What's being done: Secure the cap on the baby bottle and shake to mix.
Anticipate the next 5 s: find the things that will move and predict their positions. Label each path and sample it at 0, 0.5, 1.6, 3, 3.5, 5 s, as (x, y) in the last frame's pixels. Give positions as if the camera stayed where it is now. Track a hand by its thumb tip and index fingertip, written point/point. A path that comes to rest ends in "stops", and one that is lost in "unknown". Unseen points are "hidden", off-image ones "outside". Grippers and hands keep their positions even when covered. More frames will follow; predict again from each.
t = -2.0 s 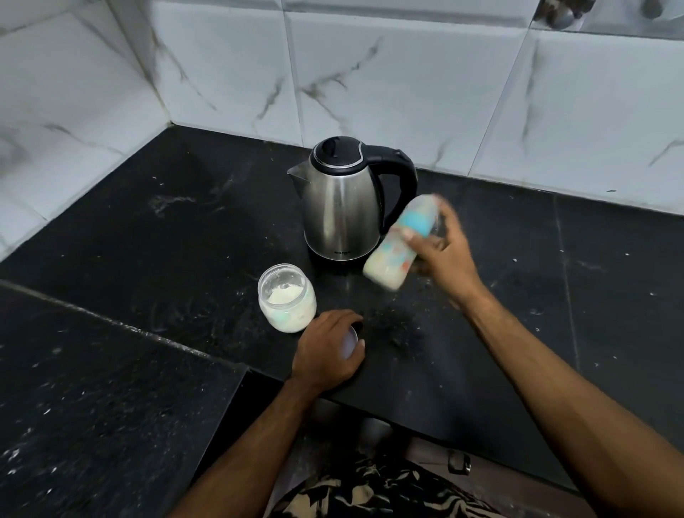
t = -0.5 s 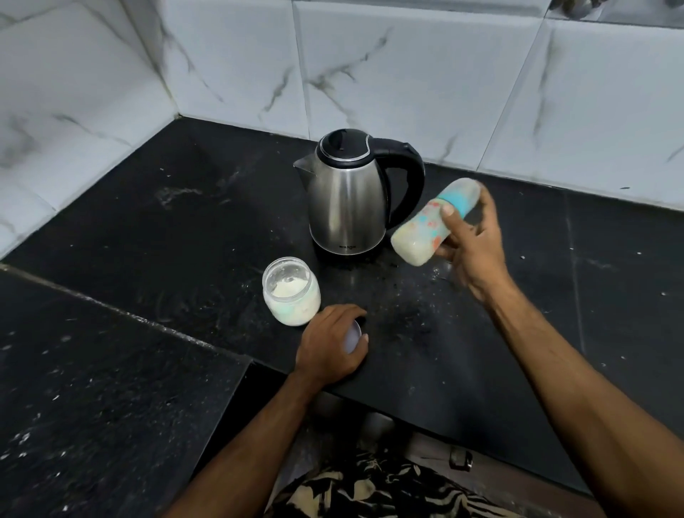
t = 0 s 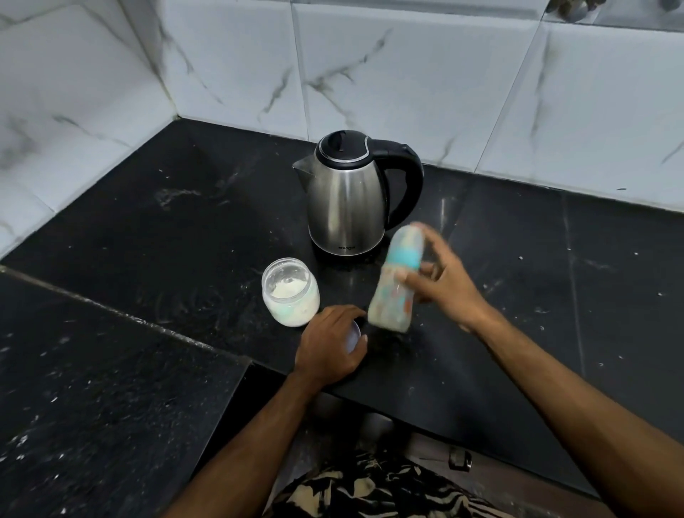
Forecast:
baby bottle with teal collar and clear cap: (398, 279) (398, 267) (395, 266) (391, 282) (399, 263) (394, 273)

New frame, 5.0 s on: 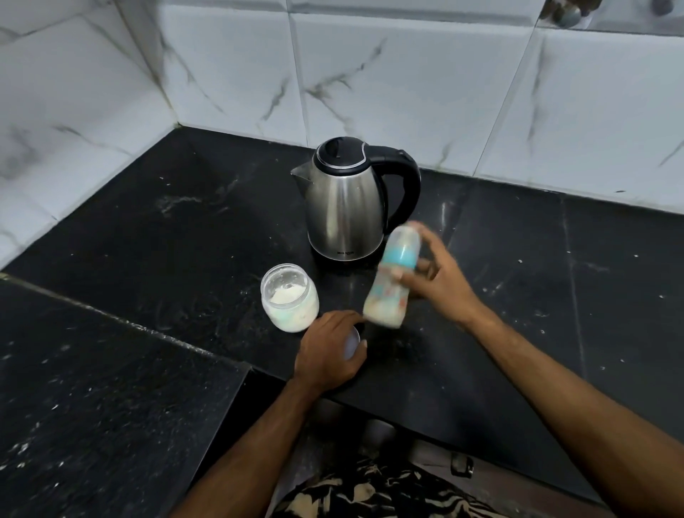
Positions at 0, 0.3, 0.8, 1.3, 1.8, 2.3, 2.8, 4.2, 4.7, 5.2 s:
baby bottle with teal collar and clear cap: (392, 278) (385, 293) (405, 249) (405, 255) (386, 296) (411, 251) (403, 252) (399, 254) (381, 295) (395, 262)
right hand: (395, 274)/(409, 226) (386, 291)/(394, 240) (412, 239)/(426, 206) (412, 248)/(428, 213) (386, 295)/(388, 243) (416, 240)/(436, 210) (407, 243)/(426, 209) (403, 246)/(420, 216) (383, 293)/(387, 242) (398, 254)/(413, 214)

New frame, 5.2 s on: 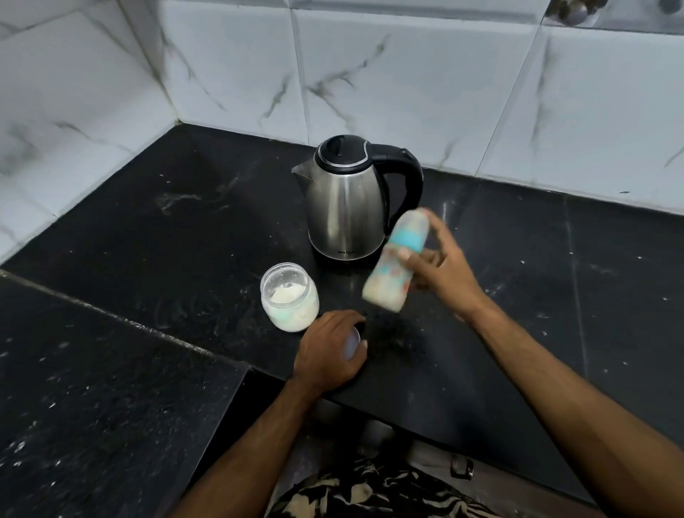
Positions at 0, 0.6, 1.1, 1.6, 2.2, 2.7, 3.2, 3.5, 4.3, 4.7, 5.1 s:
baby bottle with teal collar and clear cap: (397, 262) (385, 269) (373, 296) (392, 254) (383, 281) (378, 280) (417, 237) (395, 262) (408, 239) (398, 244) (405, 242)
right hand: (400, 254)/(416, 214) (388, 263)/(401, 220) (378, 295)/(378, 240) (391, 244)/(410, 207) (385, 276)/(393, 228) (375, 277)/(387, 229) (419, 229)/(437, 208) (397, 253)/(414, 216) (409, 231)/(431, 200) (400, 237)/(420, 203) (407, 236)/(426, 208)

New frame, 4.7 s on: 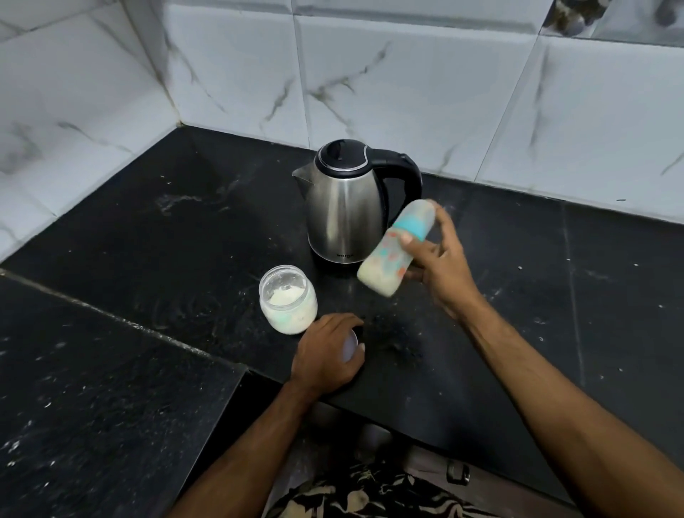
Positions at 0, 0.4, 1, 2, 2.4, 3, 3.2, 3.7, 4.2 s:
baby bottle with teal collar and clear cap: (397, 248) (403, 246) (376, 292) (384, 284) (378, 297) (410, 255) (377, 308) (384, 275) (407, 243)
right hand: (398, 241)/(419, 207) (405, 241)/(425, 213) (377, 287)/(383, 241) (390, 274)/(400, 237) (381, 290)/(387, 244) (412, 247)/(428, 221) (380, 305)/(379, 258) (389, 266)/(399, 229) (411, 238)/(429, 212)

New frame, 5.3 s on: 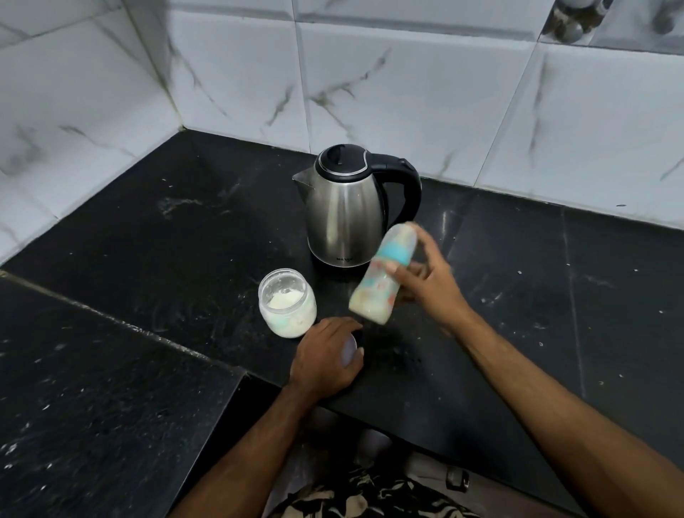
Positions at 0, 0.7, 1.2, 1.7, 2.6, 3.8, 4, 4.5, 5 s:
baby bottle with teal collar and clear cap: (383, 274) (374, 310) (398, 256) (378, 282) (381, 307) (388, 286) (374, 300) (373, 322) (384, 268)
right hand: (388, 266)/(403, 227) (373, 307)/(376, 256) (400, 246)/(419, 222) (380, 273)/(396, 236) (381, 305)/(386, 253) (391, 279)/(406, 240) (378, 294)/(389, 250) (371, 323)/(374, 269) (374, 283)/(393, 220)

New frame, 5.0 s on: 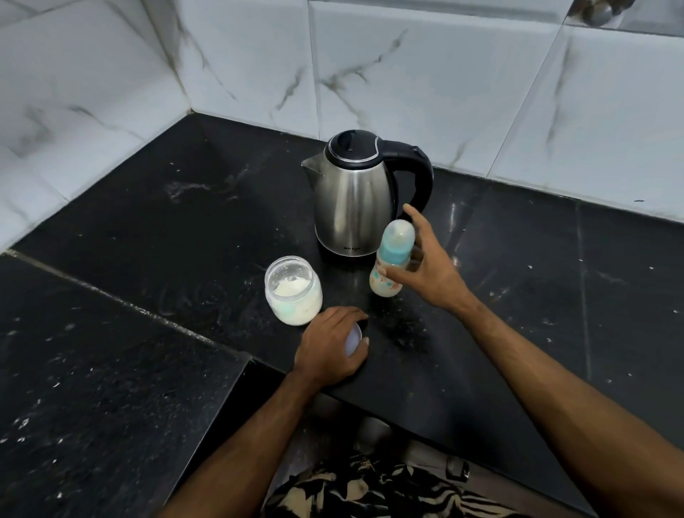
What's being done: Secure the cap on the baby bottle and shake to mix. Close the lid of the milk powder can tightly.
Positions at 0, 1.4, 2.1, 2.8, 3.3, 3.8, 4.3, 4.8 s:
round pale lavender jar lid: (346, 337) (345, 339) (348, 319) (290, 277) stops
left hand: (367, 340)/(364, 318) (364, 353)/(351, 308) (336, 313)/(345, 306) (313, 308)/(265, 264) (313, 305)/(259, 258) (313, 304)/(261, 259) (313, 304)/(267, 261) (312, 305)/(270, 264)
right hand: (381, 273)/(403, 210) (385, 326)/(395, 287) (343, 346)/(347, 289) (293, 298)/(263, 256) (283, 304)/(266, 257) (283, 300)/(271, 250) (279, 294)/(282, 240) (291, 308)/(269, 252)

